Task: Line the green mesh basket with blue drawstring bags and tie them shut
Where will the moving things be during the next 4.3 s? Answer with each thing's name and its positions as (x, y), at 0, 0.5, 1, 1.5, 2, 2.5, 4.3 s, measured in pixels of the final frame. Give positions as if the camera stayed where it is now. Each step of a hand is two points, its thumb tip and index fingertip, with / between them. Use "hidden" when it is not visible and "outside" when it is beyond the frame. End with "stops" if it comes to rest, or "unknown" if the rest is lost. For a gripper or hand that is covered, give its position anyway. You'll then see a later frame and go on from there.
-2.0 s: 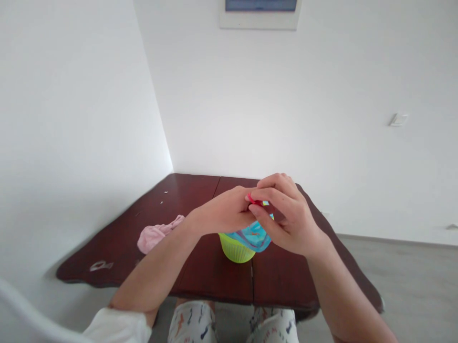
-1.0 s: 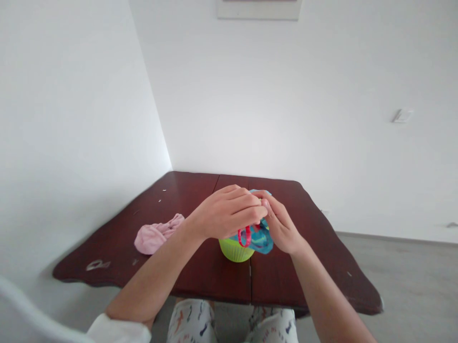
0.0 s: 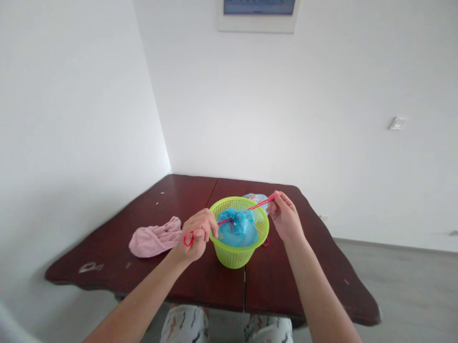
blue drawstring bag: (238, 229) (241, 230) (239, 233) (240, 208) (265, 163) (280, 210) (279, 211)
pink cloth: (154, 238) (154, 238) (154, 238) (154, 238) (154, 238) (154, 238) (152, 229)
left hand: (199, 233)/(207, 243) (231, 229)/(227, 226) (215, 236)/(217, 223) (194, 258)/(197, 256) (194, 258)/(198, 255) (195, 258)/(199, 255) (153, 225)/(141, 224)
right hand: (273, 193)/(273, 201) (264, 221)/(262, 210) (248, 228)/(246, 223) (250, 201)/(256, 172) (271, 159)/(278, 135) (269, 193)/(268, 194) (338, 269)/(339, 272)

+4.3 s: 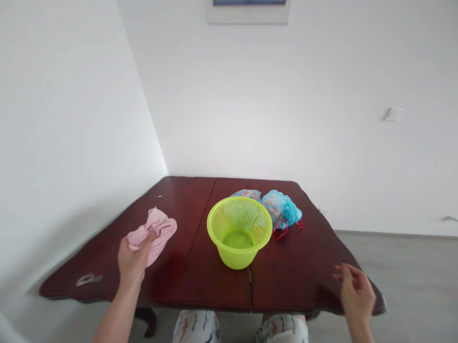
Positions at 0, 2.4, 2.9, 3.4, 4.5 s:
pink cloth: (152, 234) (258, 246) (215, 238) (175, 237) (168, 243)
green mesh basket: (239, 232) (257, 233) (252, 222) (245, 226) (245, 226)
left hand: (153, 230)/(140, 229) (250, 258)/(232, 239) (228, 259)/(205, 218) (176, 242)/(160, 232) (209, 261)/(210, 247)
right hand: (343, 263)/(344, 265) (241, 258)/(236, 245) (218, 254)/(217, 230) (212, 308)/(198, 280) (279, 239)/(280, 234)

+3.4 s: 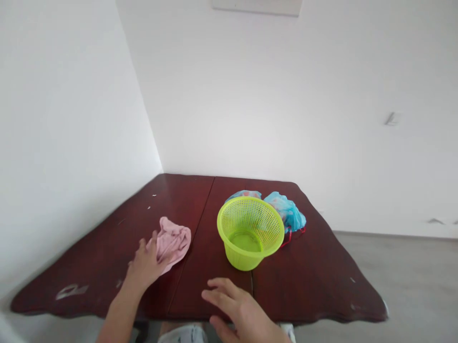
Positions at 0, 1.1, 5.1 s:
left hand: (171, 249)/(154, 237) (208, 269)/(208, 254) (240, 184)/(243, 191)
right hand: (214, 329)/(199, 298) (281, 245)/(282, 239) (245, 191)/(249, 193)

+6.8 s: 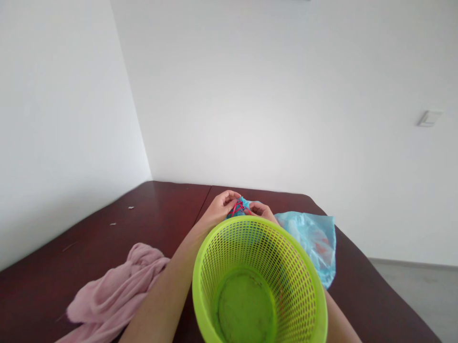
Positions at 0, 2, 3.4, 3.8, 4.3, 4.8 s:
blue drawstring bag: (239, 208) (240, 209) (241, 209) (237, 211) (227, 215) (230, 214)
left hand: (240, 201)/(239, 200) (225, 205)/(224, 207) (214, 188)/(214, 198) (219, 196)/(223, 196) (217, 206)/(225, 200) (225, 222)/(222, 217)
right hand: (245, 210)/(246, 211) (280, 191)/(277, 199) (283, 190)/(279, 196) (284, 187)/(285, 188) (244, 216)/(240, 218) (269, 194)/(268, 197)

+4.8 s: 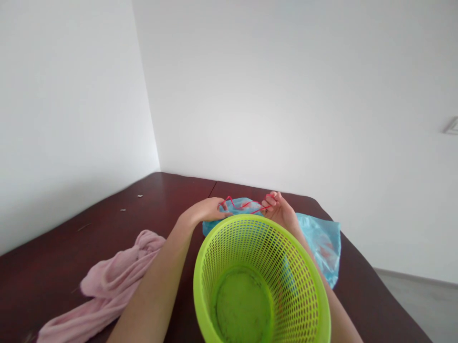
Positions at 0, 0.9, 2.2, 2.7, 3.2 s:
blue drawstring bag: (234, 210) (230, 202) (232, 196) (233, 200) (227, 202)
left hand: (229, 217)/(226, 212) (226, 182)/(225, 187) (192, 166)/(201, 174) (192, 167)/(198, 175) (199, 170)/(198, 178)
right hand: (275, 193)/(274, 196) (252, 208)/(257, 206) (276, 195)/(278, 197) (276, 196)/(273, 200) (259, 210)/(265, 219)

